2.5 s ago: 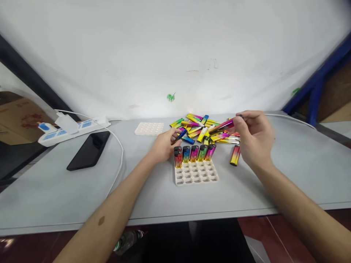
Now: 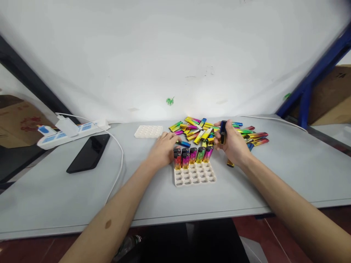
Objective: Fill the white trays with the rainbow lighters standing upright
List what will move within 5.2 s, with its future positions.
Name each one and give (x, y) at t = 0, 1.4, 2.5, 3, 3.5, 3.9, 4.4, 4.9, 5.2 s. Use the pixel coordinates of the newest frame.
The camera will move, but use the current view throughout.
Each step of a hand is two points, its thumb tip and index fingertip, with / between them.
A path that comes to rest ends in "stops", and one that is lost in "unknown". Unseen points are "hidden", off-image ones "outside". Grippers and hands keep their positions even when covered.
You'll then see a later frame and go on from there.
blue-gold lighter: (223, 131) (223, 134) (202, 154) (196, 158) stops
blue-gold lighter: (184, 144) (184, 144) (184, 144) (184, 144) (182, 138) (188, 136) (192, 135) (220, 132) (218, 135)
left hand: (181, 146)/(182, 144) (182, 146)/(179, 144) (182, 147)/(181, 143) (181, 145)/(182, 144) (183, 137)/(184, 140) (184, 141)/(184, 134) (187, 141)/(186, 137) (179, 143)/(180, 137) (177, 145)/(177, 136)
right hand: (229, 118)/(217, 127) (226, 122)/(217, 136) (205, 150)/(208, 145) (196, 157)/(197, 151) (204, 148)/(203, 147) (221, 128)/(201, 141) (221, 127)/(198, 139) (219, 127)/(218, 119) (216, 128)/(215, 124)

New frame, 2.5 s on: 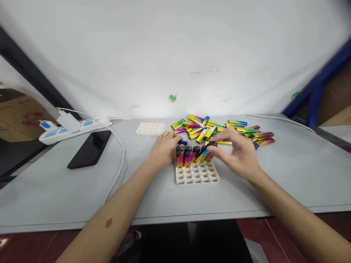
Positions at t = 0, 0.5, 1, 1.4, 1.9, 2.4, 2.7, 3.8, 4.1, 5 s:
blue-gold lighter: (205, 153) (198, 157) stops
blue-gold lighter: (183, 142) (183, 142) (185, 135) (190, 134) (194, 133) (223, 131) (221, 134) (227, 136) (227, 137) (214, 148)
pink-gold lighter: (180, 131) (180, 131) (180, 131) (180, 131) (180, 131) (180, 131) (180, 131) (177, 140) (177, 140) (175, 136)
left hand: (183, 145)/(183, 142) (182, 144)/(184, 143) (185, 135)/(186, 139) (186, 139)/(186, 132) (189, 139)/(188, 135) (180, 141)/(182, 135) (179, 143)/(179, 134) (176, 142)/(180, 137) (176, 142)/(180, 137) (178, 137)/(179, 132)
right hand: (208, 148)/(212, 144) (198, 156)/(200, 150) (207, 147)/(207, 146) (225, 126)/(204, 139) (225, 125)/(201, 137) (222, 125)/(221, 117) (219, 126)/(218, 122) (226, 124)/(224, 141) (226, 127)/(225, 141) (218, 137)/(218, 135)

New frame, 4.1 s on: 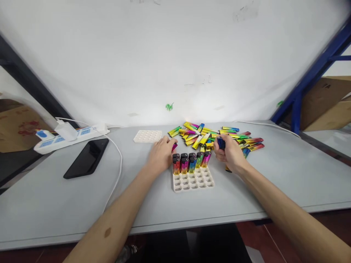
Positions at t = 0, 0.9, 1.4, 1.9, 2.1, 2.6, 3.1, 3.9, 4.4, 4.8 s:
blue-gold lighter: (220, 143) (209, 154) (200, 161) stops
pink-gold lighter: (174, 147) (172, 143) (173, 145) (174, 143) (174, 143) (182, 147) (187, 147) (214, 142) (220, 139) (220, 144)
left hand: (173, 148)/(177, 144) (175, 143)/(176, 139) (179, 147)/(178, 144) (179, 144)/(178, 142) (177, 144)/(179, 140) (190, 151)/(184, 143) (189, 152)/(186, 144) (182, 145)/(184, 144) (181, 149)/(180, 141) (180, 147)/(176, 138)
right hand: (218, 134)/(218, 147) (211, 143)/(211, 142) (202, 160)/(204, 153) (203, 162)/(204, 155) (206, 153)/(205, 147) (214, 136)/(191, 150) (206, 140)/(193, 147) (215, 130)/(217, 134) (220, 127)/(218, 134) (217, 135)/(218, 148)

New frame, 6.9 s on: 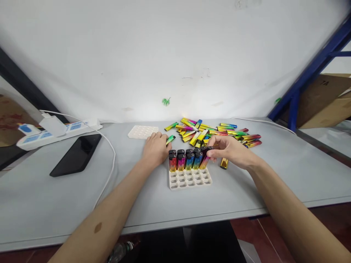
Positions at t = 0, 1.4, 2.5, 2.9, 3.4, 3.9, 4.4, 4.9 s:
green-gold lighter: (170, 140) (215, 136) (223, 134) (222, 136) (216, 136) (174, 168) stops
green-gold lighter: (171, 126) (171, 126) (171, 126) (171, 126) (173, 131) (171, 136) (177, 135) (192, 132)
left hand: (169, 143)/(168, 141) (176, 140)/(178, 138) (175, 145)/(175, 140) (174, 141)/(173, 133) (174, 140)/(170, 136) (171, 139)/(168, 139) (178, 138)/(176, 136) (186, 139)/(187, 135)
right hand: (206, 155)/(212, 151) (214, 125)/(212, 129) (223, 123)/(222, 140) (220, 126)/(219, 141) (214, 131)/(213, 133) (177, 169)/(178, 162) (191, 132)/(195, 138) (194, 131)/(195, 133)

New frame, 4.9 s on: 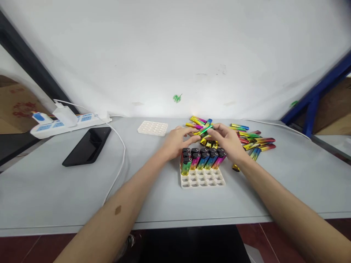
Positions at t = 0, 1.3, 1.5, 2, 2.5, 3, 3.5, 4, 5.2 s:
green-gold lighter: (204, 131) (223, 133) (223, 132) (230, 131) (196, 163) stops
pink-gold lighter: hidden hidden hidden hidden hidden hidden hidden (225, 136) (233, 133)
left hand: (198, 137)/(198, 133) (192, 141)/(192, 142) stops
right hand: (208, 130)/(208, 131) (222, 123)/(225, 139) (224, 122)/(222, 137) (232, 120)/(231, 126) (199, 159)/(201, 152) (196, 167)/(198, 158) (220, 127)/(216, 136) (221, 136)/(218, 129) (229, 119)/(224, 128)

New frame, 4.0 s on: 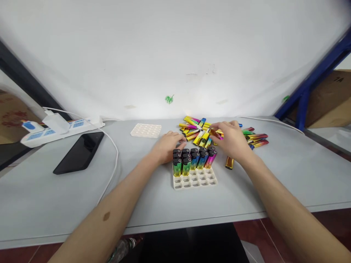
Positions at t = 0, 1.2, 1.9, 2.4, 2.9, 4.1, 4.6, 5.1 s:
pink-gold lighter: (216, 135) (222, 133) (222, 132) (222, 132) (219, 133) (196, 164) stops
right hand: (213, 135)/(210, 129) (219, 118)/(214, 127) (219, 125)/(222, 136) (219, 124)/(218, 134) (222, 118)/(217, 124) (194, 160)/(200, 154) (204, 142)/(206, 134) (206, 141)/(209, 139)

